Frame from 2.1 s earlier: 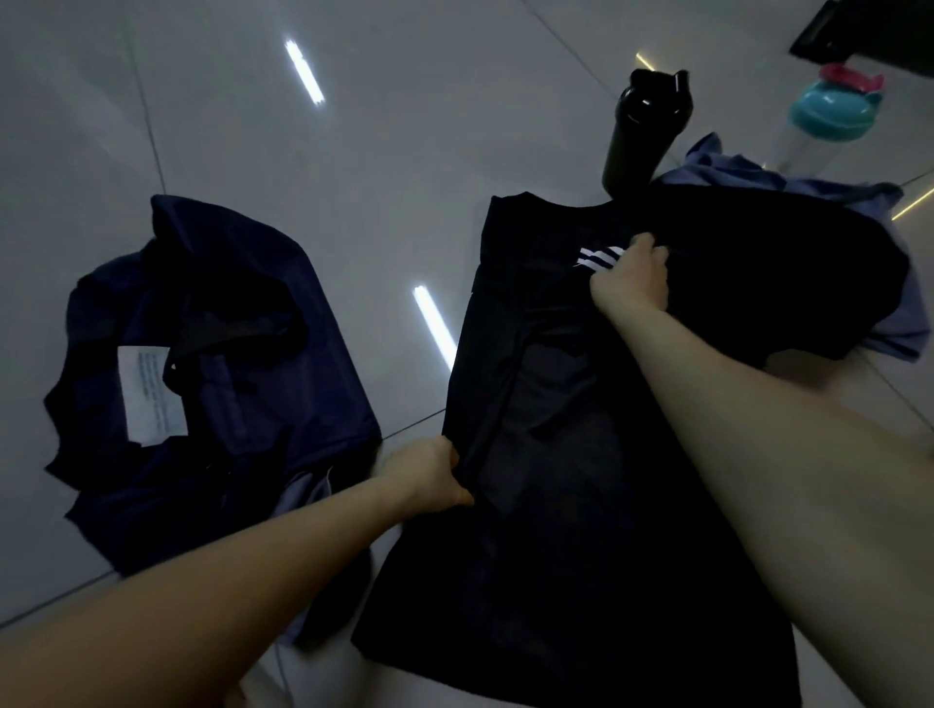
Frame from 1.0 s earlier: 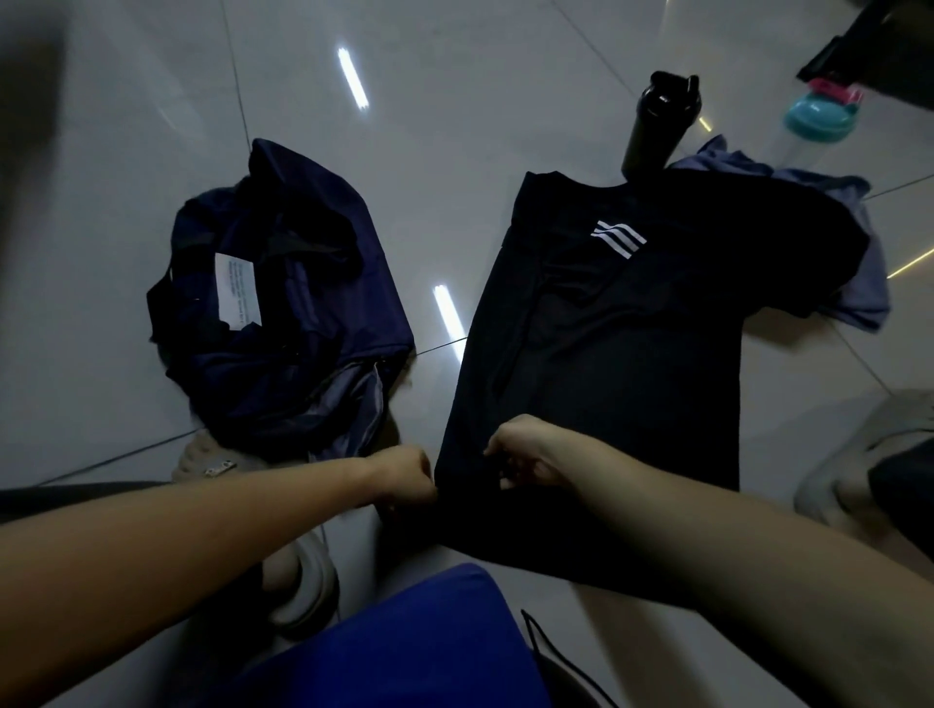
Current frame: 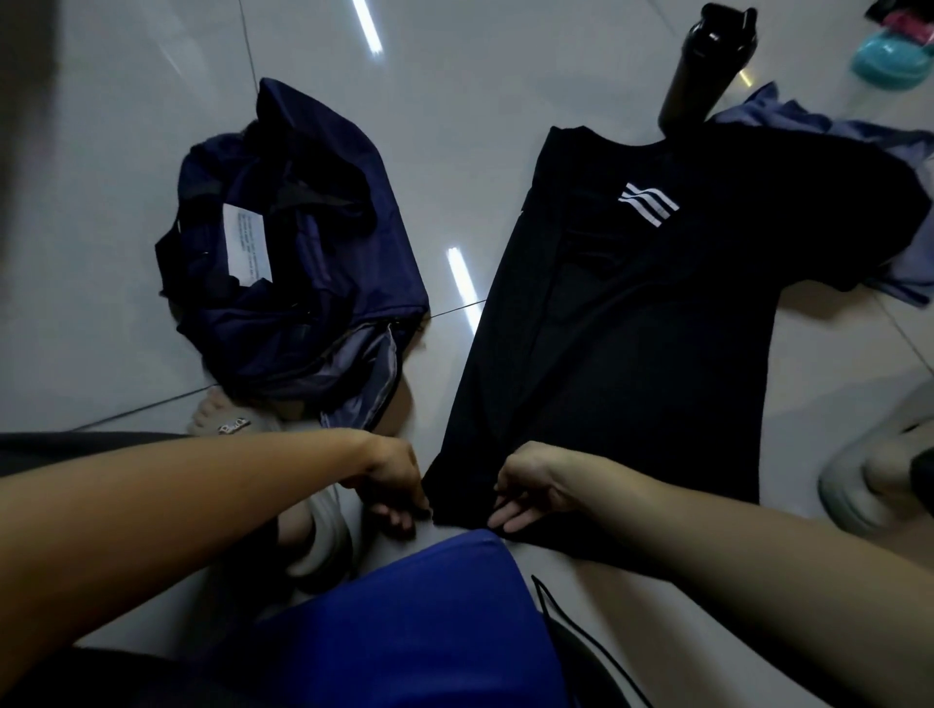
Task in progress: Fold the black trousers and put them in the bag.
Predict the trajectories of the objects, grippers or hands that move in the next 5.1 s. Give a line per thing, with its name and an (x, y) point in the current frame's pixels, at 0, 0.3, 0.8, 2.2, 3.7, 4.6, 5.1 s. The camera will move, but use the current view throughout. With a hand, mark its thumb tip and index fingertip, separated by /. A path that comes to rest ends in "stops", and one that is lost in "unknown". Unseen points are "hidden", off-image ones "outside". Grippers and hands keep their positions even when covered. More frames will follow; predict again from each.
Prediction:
black T-shirt with white stripes: (635, 328) (635, 331) (631, 338) (621, 322) (618, 284) (623, 275) (584, 266)
left hand: (424, 501)/(416, 514) (432, 487)/(426, 473) (447, 525)/(418, 500) (527, 266)/(525, 254) (607, 203)/(606, 158) (641, 180)/(629, 162) (592, 162)/(596, 159)
right hand: (506, 487)/(496, 500) (512, 480)/(500, 488) (515, 479)/(508, 468) (600, 237)/(606, 222) (750, 156)/(759, 135) (786, 107)/(790, 84) (688, 111)/(670, 111)

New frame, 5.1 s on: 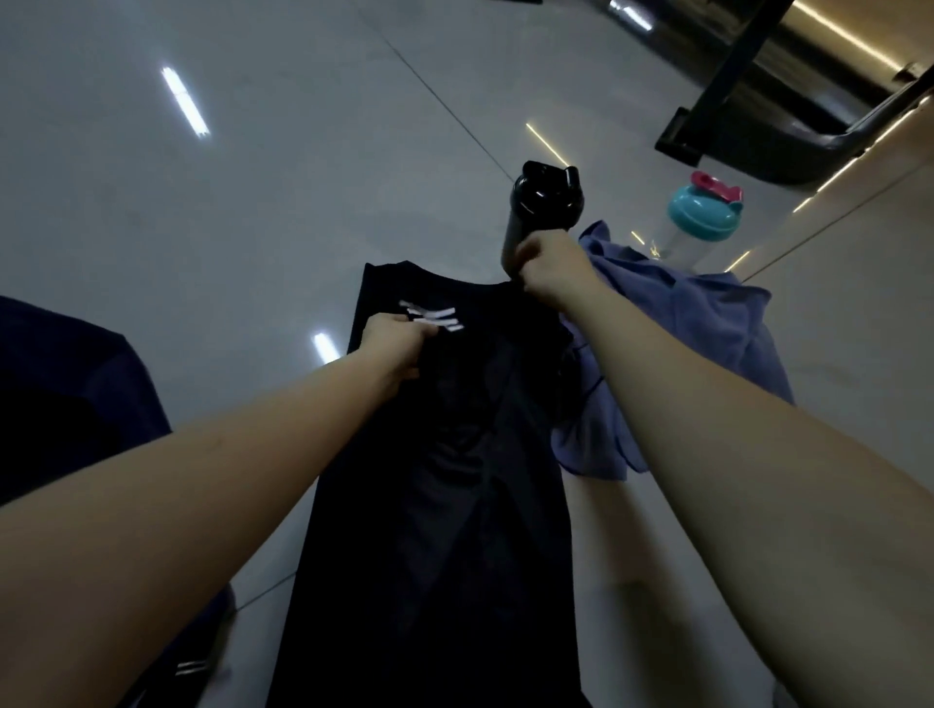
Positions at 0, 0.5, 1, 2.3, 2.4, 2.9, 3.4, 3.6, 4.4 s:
black T-shirt with white stripes: (452, 467) (452, 461) (455, 456) (453, 610) (452, 612) (446, 588) (456, 590) (463, 603) (466, 606)
left hand: (437, 333)/(441, 331) (421, 344)/(415, 356) (422, 345)/(409, 358) (587, 706)/outside outside outside outside outside outside
right hand: (533, 276)/(513, 273) (540, 292)/(549, 285) (574, 292)/(570, 281) outside outside outside outside outside outside

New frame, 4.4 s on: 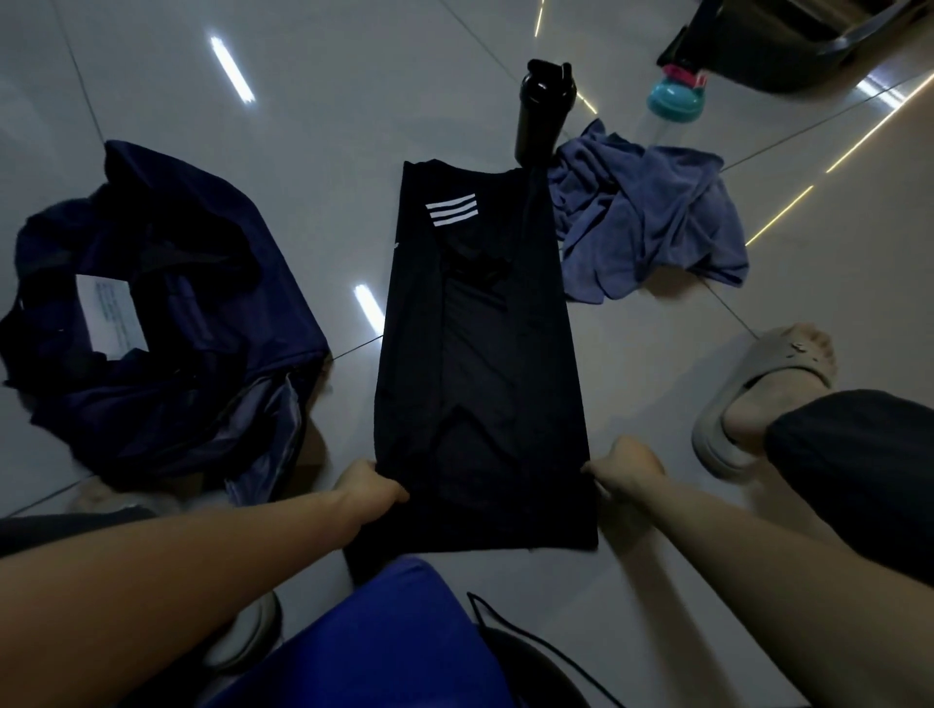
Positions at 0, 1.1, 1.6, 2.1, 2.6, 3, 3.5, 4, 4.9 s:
black T-shirt with white stripes: (480, 353) (485, 379) (481, 349) (481, 312) (478, 315) (479, 309) (478, 316) stops
left hand: (404, 499)/(398, 486) (387, 510)/(395, 520) (386, 407)/(388, 409) (403, 324)/(399, 319) (414, 327)/(406, 326) (414, 313)/(421, 309) (394, 307)/(392, 299) (433, 314)/(426, 283) (430, 392)/(417, 362)
right hand: (587, 467)/(610, 474) (616, 503)/(597, 516) (609, 414)/(612, 421) (568, 320)/(582, 315) (557, 325)/(579, 320) (558, 309)/(569, 303) (571, 328)/(582, 311) (569, 307)/(569, 298) (571, 360)/(597, 350)

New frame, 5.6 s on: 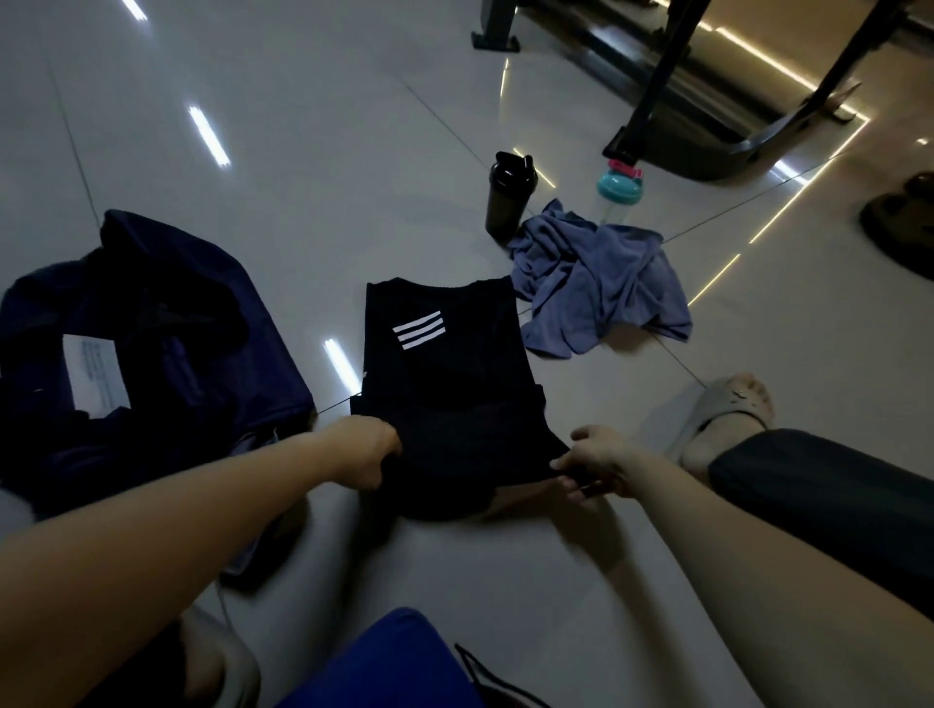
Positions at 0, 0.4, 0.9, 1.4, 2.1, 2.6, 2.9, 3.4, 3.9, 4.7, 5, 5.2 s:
black T-shirt with white stripes: (452, 397) (441, 433) (431, 419) (434, 410) (430, 407) (430, 409) (435, 409) (427, 403) (429, 353) (433, 411) stops
left hand: (374, 471)/(384, 470) (341, 473)/(365, 485) (328, 389)/(333, 393) (337, 363)/(341, 375) (405, 378)/(388, 346) (408, 395)/(378, 361) (394, 373)/(377, 340) (368, 372)/(370, 374) (369, 388)/(384, 372) (397, 397)/(388, 362) (399, 396)/(370, 358) (402, 388)/(359, 353)
right hand: (553, 469)/(559, 447) (568, 434)/(547, 418) (523, 365)/(512, 359) (492, 337)/(501, 339) (469, 363)/(472, 337) (462, 368)/(472, 339) (459, 363)/(464, 335) (464, 350)/(466, 347) (512, 380)/(487, 359) (460, 397)/(465, 377) (468, 387)/(474, 352) (481, 374)/(502, 341)

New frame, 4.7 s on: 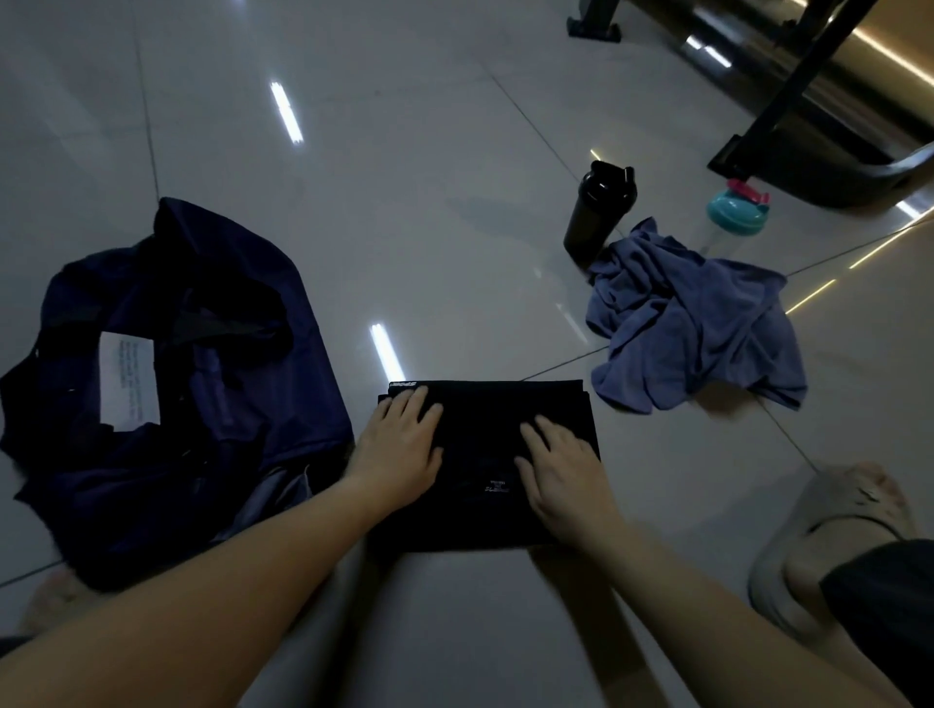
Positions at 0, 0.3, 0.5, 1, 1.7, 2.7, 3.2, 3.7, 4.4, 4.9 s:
black T-shirt with white stripes: (485, 464) (485, 464) (488, 462) (487, 461) (506, 460) (564, 461) (577, 477) (565, 499) (479, 538) (473, 529)
left hand: (445, 442)/(439, 398) (447, 440)/(419, 387) (451, 430)/(407, 380) (422, 451)/(381, 418) (442, 420)/(433, 394) (542, 467)/(528, 390) (568, 499)/(576, 405) (554, 526)/(564, 432) (430, 471)/(415, 455) (426, 434)/(402, 442)
right hand: (518, 455)/(524, 427) (526, 436)/(537, 394) (543, 421)/(571, 383) (477, 475)/(476, 427) (501, 428)/(486, 415) (587, 416)/(581, 412) (610, 438)/(614, 443) (584, 431)/(599, 437) (477, 444)/(501, 448) (485, 433)/(499, 445)

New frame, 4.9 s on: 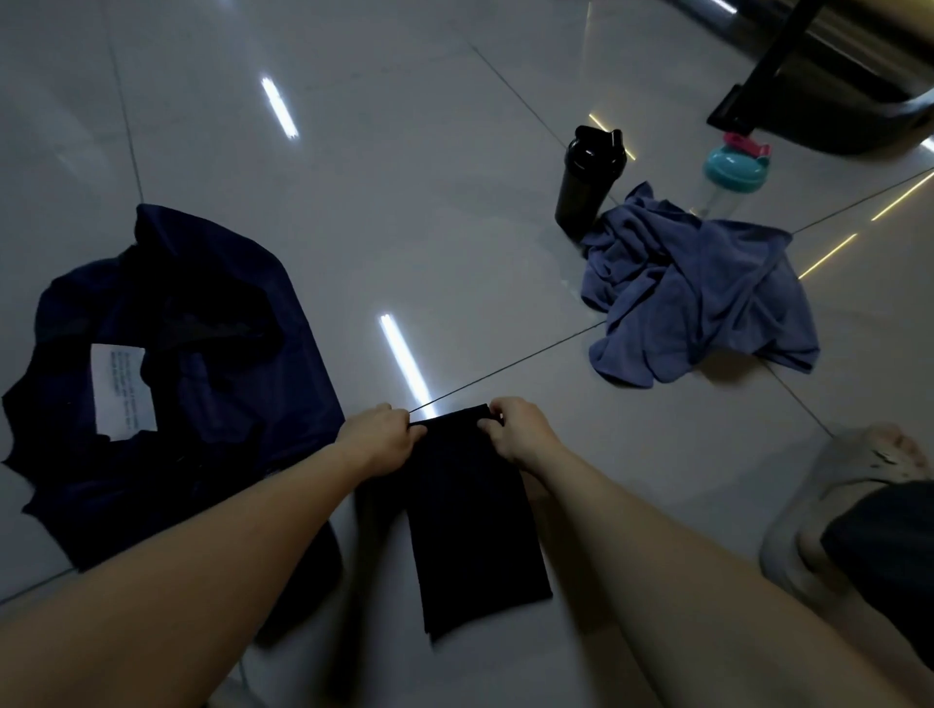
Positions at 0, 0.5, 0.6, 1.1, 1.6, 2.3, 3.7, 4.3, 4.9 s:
black T-shirt with white stripes: (474, 515) (461, 510) (462, 510) (460, 513) (466, 518) (471, 449) (497, 475) (499, 489) (489, 377)
left hand: (421, 424)/(399, 433) (467, 499)/(453, 419) (470, 503)/(455, 417) (472, 508)/(453, 413) (423, 553)/(450, 508) (454, 505)/(463, 442) (476, 523)/(471, 431) (493, 492)/(469, 461) (489, 402)/(478, 374)
right hand: (481, 419)/(495, 430) (503, 427)/(510, 430) (512, 418)/(519, 410) (482, 474)/(489, 420) (465, 473)/(478, 430) (490, 431)/(478, 406) (512, 508)/(504, 449) (518, 483)/(556, 465) (547, 356)/(543, 392)

